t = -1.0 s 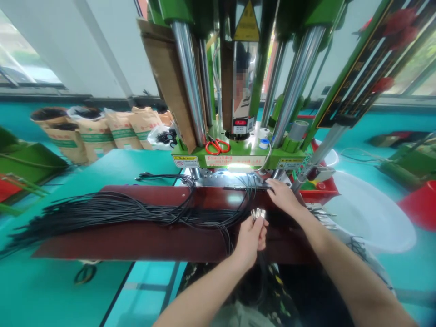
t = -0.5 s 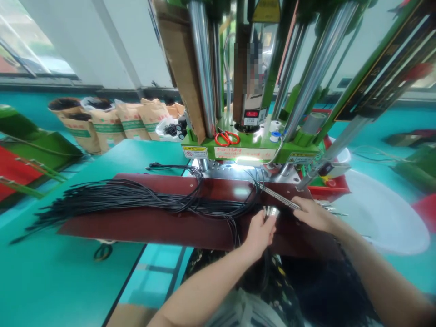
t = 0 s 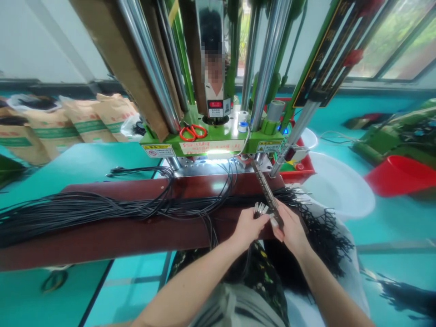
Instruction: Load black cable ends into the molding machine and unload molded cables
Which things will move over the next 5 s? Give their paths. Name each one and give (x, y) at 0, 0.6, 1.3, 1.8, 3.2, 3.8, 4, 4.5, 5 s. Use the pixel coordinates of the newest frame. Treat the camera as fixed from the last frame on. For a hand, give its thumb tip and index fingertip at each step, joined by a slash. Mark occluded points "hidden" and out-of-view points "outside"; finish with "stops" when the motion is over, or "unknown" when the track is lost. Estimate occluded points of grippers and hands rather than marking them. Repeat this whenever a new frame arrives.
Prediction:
metal fixture bar: (267, 193) (264, 194) (260, 195) (259, 197) (257, 203) (254, 203) (258, 201) (258, 201) (253, 202)
right hand: (278, 205)/(270, 198) (273, 208)/(269, 199) (272, 208)/(265, 200) (270, 210)/(264, 202) (269, 212)/(262, 203) (267, 215)/(260, 205) (270, 212)/(263, 203) (270, 213)/(264, 204) (266, 216)/(260, 206)

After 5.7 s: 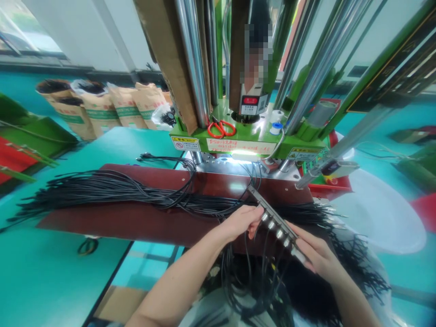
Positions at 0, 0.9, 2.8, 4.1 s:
metal fixture bar: (275, 221) (290, 206) (268, 194) (268, 194)
bunch of black cables with metal plugs: (266, 263) (275, 251) (272, 224) (272, 224)
left hand: (265, 207)/(253, 223) (247, 226)/(251, 220) (253, 167)/(251, 163) (254, 166)/(255, 162)
right hand: (295, 238)/(283, 222) (312, 221)/(305, 212) (280, 182)/(274, 182) (280, 182)/(273, 182)

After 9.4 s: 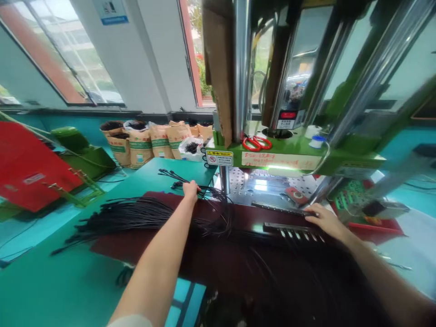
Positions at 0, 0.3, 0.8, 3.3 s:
metal fixture bar: (293, 230) (293, 230) (303, 230) hidden
bunch of black cables with metal plugs: (307, 265) (307, 265) (327, 281) (280, 205)
bunch of black cables with molded ends: (201, 191) (211, 192) stops
left hand: (194, 176)/(197, 179) (202, 175)/(201, 186) (324, 302)/(314, 285) (260, 179)/(258, 179)
right hand: (306, 216)/(303, 213) (322, 224)/(309, 218) (338, 231)/(330, 233) (281, 180)/(277, 179)

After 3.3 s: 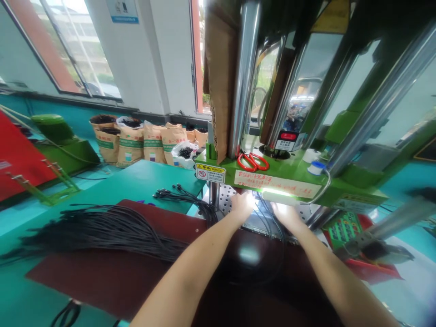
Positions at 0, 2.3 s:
right hand: (274, 201)/(270, 199) (264, 202)/(263, 198)

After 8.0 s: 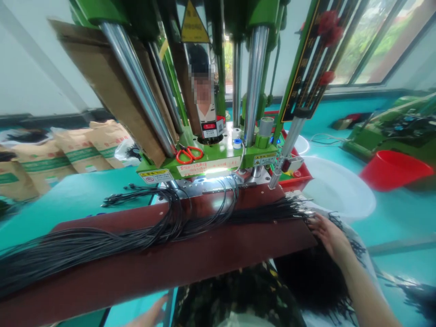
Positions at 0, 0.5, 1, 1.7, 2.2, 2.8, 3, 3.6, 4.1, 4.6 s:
bunch of black cables with metal plugs: hidden (286, 206) (290, 202) (272, 203) (275, 202) (277, 197) (279, 201) (283, 227) (280, 237) (286, 269)
right hand: (319, 217)/(313, 213) (313, 191)/(311, 190) (322, 185)/(321, 185) (283, 193)/(279, 187) (289, 184)/(290, 182) (305, 181)/(312, 178) (295, 185)/(296, 183) (305, 218)/(303, 220) (312, 232)/(302, 224) (283, 256)/(265, 254)

